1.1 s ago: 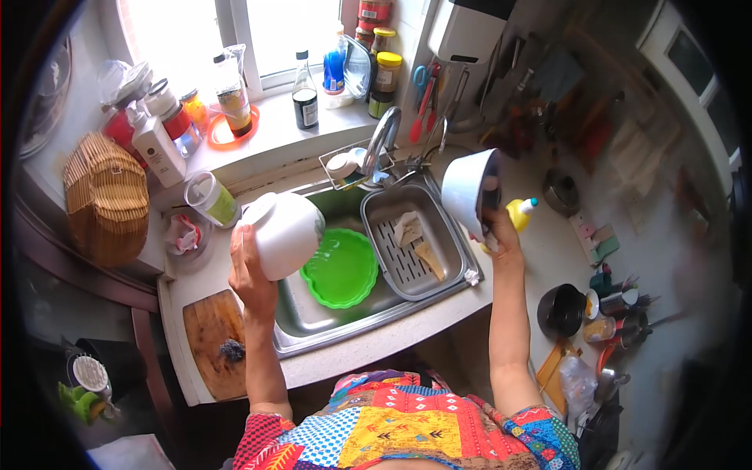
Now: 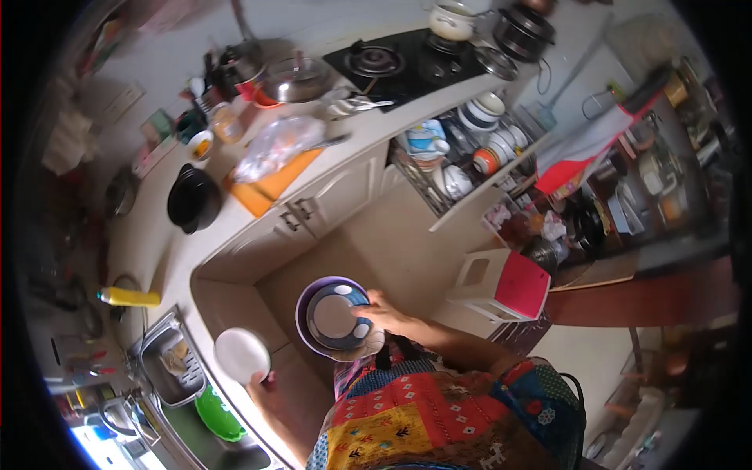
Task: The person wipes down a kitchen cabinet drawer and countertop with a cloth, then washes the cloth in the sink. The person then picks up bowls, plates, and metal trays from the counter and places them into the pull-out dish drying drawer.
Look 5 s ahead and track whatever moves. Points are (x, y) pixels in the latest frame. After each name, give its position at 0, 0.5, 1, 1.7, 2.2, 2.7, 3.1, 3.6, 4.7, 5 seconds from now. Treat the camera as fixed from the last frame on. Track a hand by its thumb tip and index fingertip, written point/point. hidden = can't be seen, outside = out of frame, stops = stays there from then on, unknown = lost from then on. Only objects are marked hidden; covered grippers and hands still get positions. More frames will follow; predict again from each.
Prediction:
white ceramic bowl: (242, 355) (381, 240) (407, 187) (462, 175) (466, 166) (467, 163) (475, 148) (477, 152) (466, 171) (466, 171)
stack of purple and blue bowls: (336, 316) (456, 236) (486, 175) (450, 135) (446, 140) (452, 151) (467, 125) (467, 125) (459, 134) (458, 137)
left hand: (258, 374)/(260, 372) (383, 259)/(384, 254) (405, 196)/(403, 191) (471, 176)/(464, 181) (476, 164)/(469, 171) (474, 162)/(467, 167) (475, 156)/(472, 162) (466, 141)/(461, 157) (463, 163)/(459, 172) (464, 162)/(461, 171)
right hand: (352, 310)/(352, 309) (472, 240)/(466, 232) (496, 179)/(495, 173) (463, 130)/(465, 128) (456, 134)/(456, 130) (460, 141)/(462, 140) (493, 146)/(487, 139) (481, 148)/(478, 152) (461, 138)/(463, 133) (461, 137)/(460, 137)

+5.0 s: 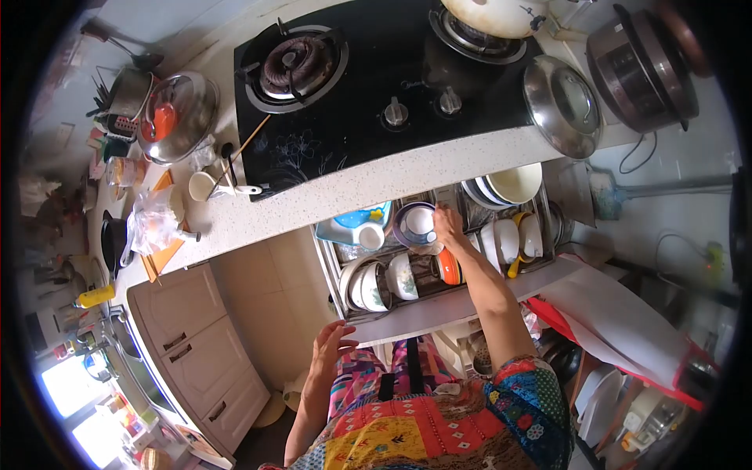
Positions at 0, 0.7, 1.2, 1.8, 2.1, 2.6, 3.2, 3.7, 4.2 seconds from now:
stack of purple and blue bowls: (417, 223) (420, 201) (413, 200) (404, 198) (404, 198) (404, 198) hidden hidden hidden
left hand: (339, 327)/(343, 323) (336, 329)/(341, 325) (340, 328)/(345, 323) (269, 367)/(280, 356) (216, 395)/(222, 387) (204, 406)/(207, 401) (149, 330)/(155, 325) (163, 300)/(172, 296) (170, 313)/(182, 307)
right hand: (437, 212)/(437, 207) (426, 168)/(426, 156) (431, 182)/(432, 169) (383, 292)/(386, 288) (254, 354)/(256, 345) (170, 340)/(172, 330) (172, 311)/(177, 304) (270, 348)/(272, 347) (218, 295)/(225, 291)

